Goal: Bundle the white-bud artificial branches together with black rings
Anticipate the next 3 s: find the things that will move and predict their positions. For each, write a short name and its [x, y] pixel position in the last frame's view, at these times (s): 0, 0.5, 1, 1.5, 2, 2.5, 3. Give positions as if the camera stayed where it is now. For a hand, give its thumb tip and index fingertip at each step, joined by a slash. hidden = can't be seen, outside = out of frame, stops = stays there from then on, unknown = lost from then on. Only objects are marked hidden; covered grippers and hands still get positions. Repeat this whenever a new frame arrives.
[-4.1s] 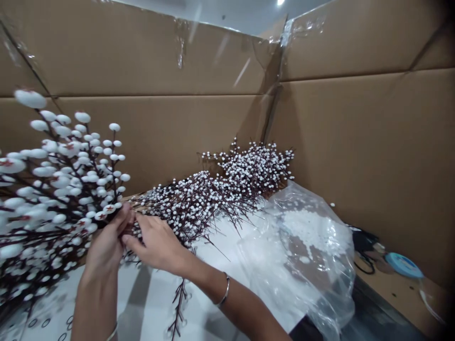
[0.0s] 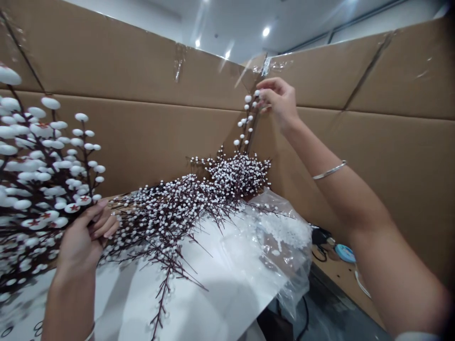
bunch of white-bud branches: [44, 170] [57, 177] [85, 173] [82, 175] [70, 173] [27, 187] [27, 179]
single white-bud branch: [247, 121] [160, 170] [134, 171] [132, 172] [137, 161] hidden hidden
left hand: [110, 203]/[94, 222] [136, 198]/[126, 215] [135, 202]/[141, 207] [136, 202]/[144, 206] [130, 200]/[136, 204] [120, 202]/[125, 204] [124, 199]/[120, 210]
right hand: [261, 94]/[257, 87] [151, 139]/[157, 129] [122, 140]/[120, 130] [126, 144]/[111, 140] [140, 163]/[132, 150] [123, 216]/[120, 212] [119, 218]/[114, 212]

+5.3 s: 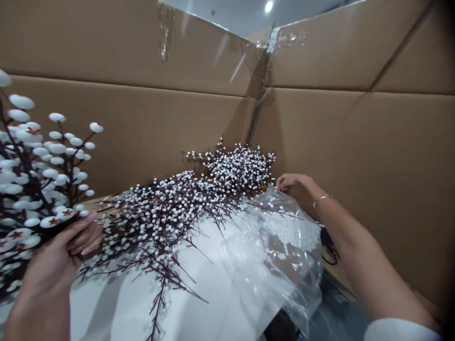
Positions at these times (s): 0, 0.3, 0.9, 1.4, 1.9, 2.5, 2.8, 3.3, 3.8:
bunch of white-bud branches: [39, 180] [30, 180] [9, 180] [10, 180] [11, 180] outside outside outside hidden
single white-bud branch: hidden [270, 176] [270, 163] [253, 166] [253, 164] hidden hidden hidden hidden

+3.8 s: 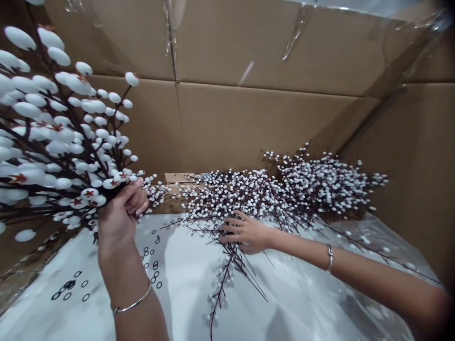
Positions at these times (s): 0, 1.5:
bunch of white-bud branches: [64, 137] [84, 142]
right hand: [240, 245]/[221, 237] [217, 210]/[215, 208]

